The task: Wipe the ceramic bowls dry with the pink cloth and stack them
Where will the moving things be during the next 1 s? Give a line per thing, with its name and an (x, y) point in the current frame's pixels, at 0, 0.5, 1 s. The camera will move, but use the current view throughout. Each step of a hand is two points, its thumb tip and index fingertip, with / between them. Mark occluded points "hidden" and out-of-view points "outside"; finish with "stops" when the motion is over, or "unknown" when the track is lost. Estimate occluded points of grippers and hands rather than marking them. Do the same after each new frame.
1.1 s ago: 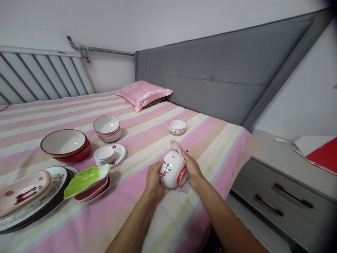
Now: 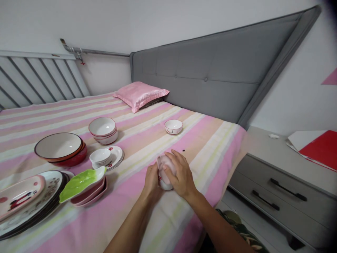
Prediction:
pink cloth: (165, 167) (176, 159) (163, 174)
left hand: (163, 158)/(167, 167) (162, 157)/(167, 166) (159, 160)/(161, 162)
right hand: (165, 166)/(166, 153) (178, 154)/(171, 150) (160, 170)/(153, 159)

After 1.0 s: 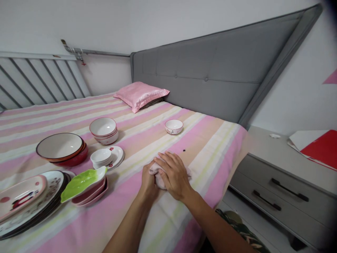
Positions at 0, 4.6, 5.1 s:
white ceramic bowl with red pattern: (163, 178) (160, 173) (162, 168)
pink cloth: (163, 174) (167, 171) (187, 171)
left hand: (160, 160)/(161, 162) (151, 162)/(155, 164) (153, 164)/(154, 162)
right hand: (160, 170)/(153, 159) (160, 166)/(155, 154) (171, 155)/(167, 148)

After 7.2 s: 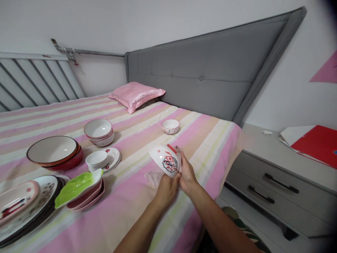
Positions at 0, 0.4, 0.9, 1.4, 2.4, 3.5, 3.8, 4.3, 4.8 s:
white ceramic bowl with red pattern: (165, 160) (164, 159) (153, 159) (161, 161) (175, 165) (157, 159) (151, 157) (154, 157) (165, 159)
pink cloth: (157, 179) (155, 177) (172, 169) (162, 172) (162, 170) (173, 165) (176, 164) (162, 155) hidden
left hand: (181, 174)/(185, 168) (177, 175)/(183, 162) unknown
right hand: (181, 151)/(175, 146) (179, 150)/(173, 145) (157, 171)/(150, 158) (167, 157)/(158, 151) (174, 147)/(170, 146) unknown

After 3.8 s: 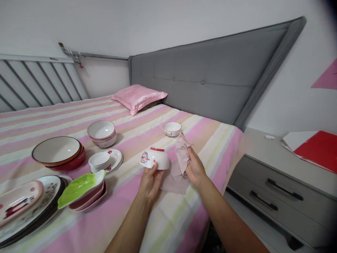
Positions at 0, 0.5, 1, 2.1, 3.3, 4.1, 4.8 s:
white ceramic bowl with red pattern: (154, 159) (157, 159) (168, 161) (158, 173) (157, 164) (159, 167) (161, 169)
pink cloth: (179, 167) (165, 158) hidden (171, 167) (164, 172) (167, 169) (168, 174)
left hand: (157, 161)/(154, 152) (162, 167)/(164, 155) (165, 169)/(166, 154) (150, 157)/(159, 154) (156, 165)/(153, 153) unknown
right hand: (186, 146)/(180, 144) (168, 161)/(168, 148) unknown

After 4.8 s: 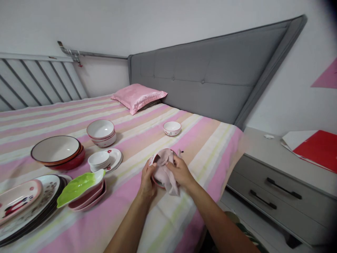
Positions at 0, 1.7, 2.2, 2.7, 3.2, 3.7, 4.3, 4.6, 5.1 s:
white ceramic bowl with red pattern: (160, 169) (159, 161) (157, 164) (161, 161) (157, 164) (161, 161) (158, 163) (158, 164) (149, 165)
pink cloth: (167, 173) (170, 171) (163, 165) (174, 174) (162, 164) (177, 177) (163, 165) (164, 168) (167, 169)
left hand: (157, 163)/(158, 156) (153, 161)/(153, 157) (149, 157)/(153, 156) (157, 164)/(153, 157) (151, 159)/(151, 155) (156, 164)/(153, 159) (152, 161)/(151, 158) (152, 162)/(151, 161) (145, 162)/(143, 161)
right hand: (165, 162)/(162, 160) (159, 191)/(147, 172) (160, 176)/(152, 175) (158, 182)/(151, 177) (164, 172)/(155, 169) (158, 182)/(152, 180) (164, 178)/(155, 170) (164, 182)/(154, 173) (167, 162)/(164, 162)

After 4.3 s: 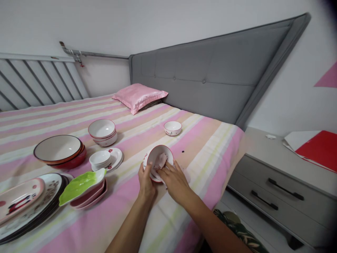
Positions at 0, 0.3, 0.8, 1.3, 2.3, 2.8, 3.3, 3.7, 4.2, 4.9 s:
white ceramic bowl with red pattern: (159, 162) (158, 164) (150, 165) (145, 162) (149, 163) (151, 164) (145, 160) (154, 162) (171, 152) (175, 149)
pink cloth: (163, 164) (164, 167) (167, 168) (151, 157) (150, 151) (157, 163) (163, 174) (190, 168) (190, 163) (184, 160)
left hand: (153, 161)/(151, 157) (153, 162)/(152, 160) (146, 161)/(144, 161) (151, 163)/(144, 156) (150, 165)/(144, 156) (145, 166)/(143, 154) (138, 160)/(138, 158) (149, 156)/(145, 157) (165, 146)/(161, 147) (176, 149)/(168, 143)
right hand: (164, 178)/(156, 170) (164, 182)/(154, 173) (168, 162)/(164, 162) (144, 163)/(145, 152) (136, 165)/(134, 156) unknown

